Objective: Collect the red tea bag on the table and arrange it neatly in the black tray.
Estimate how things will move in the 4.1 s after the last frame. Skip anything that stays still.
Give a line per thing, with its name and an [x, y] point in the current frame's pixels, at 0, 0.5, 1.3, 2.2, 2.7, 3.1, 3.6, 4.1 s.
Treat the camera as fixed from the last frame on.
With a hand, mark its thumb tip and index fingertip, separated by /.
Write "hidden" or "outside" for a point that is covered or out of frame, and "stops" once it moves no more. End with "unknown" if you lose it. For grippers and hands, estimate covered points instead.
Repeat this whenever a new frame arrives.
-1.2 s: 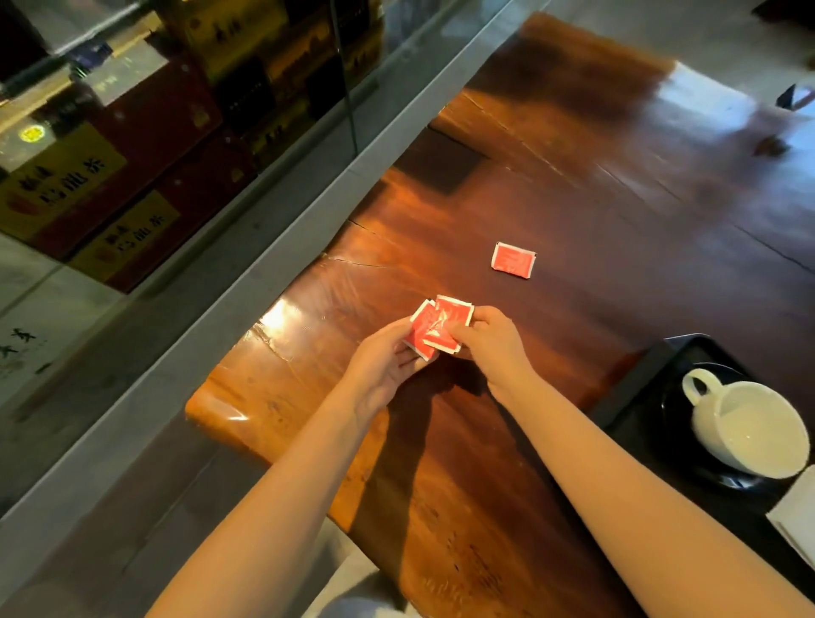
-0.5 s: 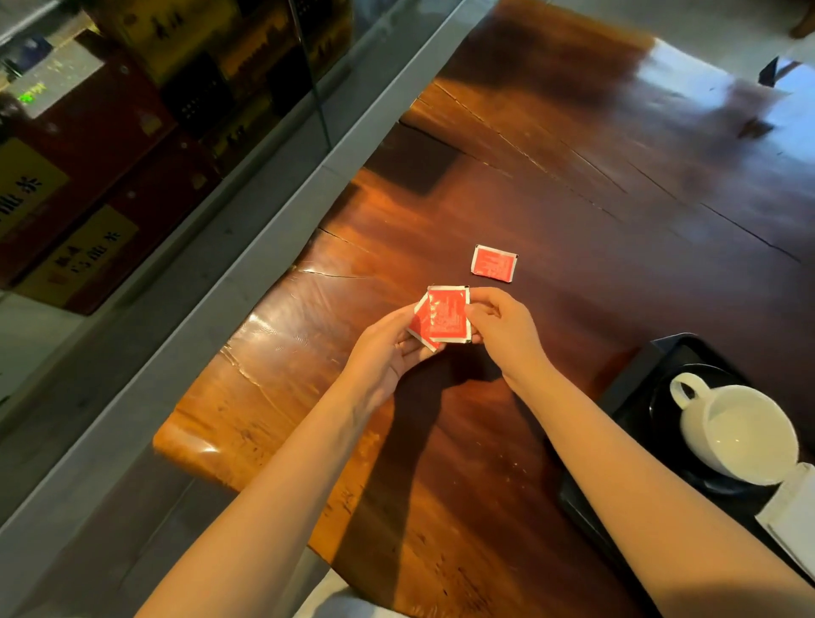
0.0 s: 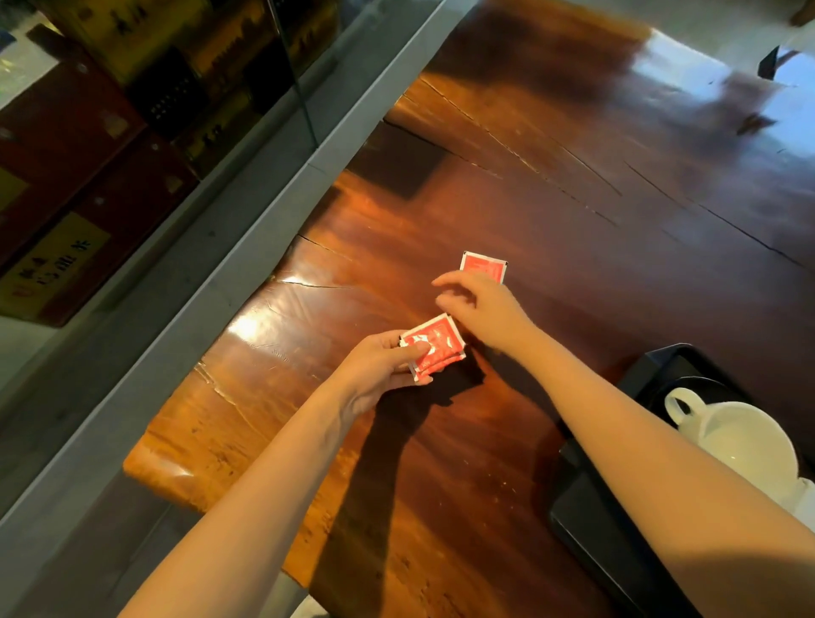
bunch of red tea bags: [434, 344] [412, 339] [534, 369] outside outside [696, 588] [709, 609] [709, 616]
single red tea bag: [483, 269] [473, 283] [555, 368] hidden hidden hidden hidden hidden
left hand: [431, 345]/[437, 341] [409, 337]/[412, 337] [515, 347]/[535, 355] outside [687, 604]/[696, 558] [671, 578]/[681, 535] [683, 615]/[714, 559] [675, 606]/[709, 560]
right hand: [441, 296]/[434, 281] [487, 290]/[497, 275] [593, 369]/[576, 334] outside outside/[784, 610] [720, 592]/[733, 582] [739, 610]/[745, 598] outside/[756, 608]

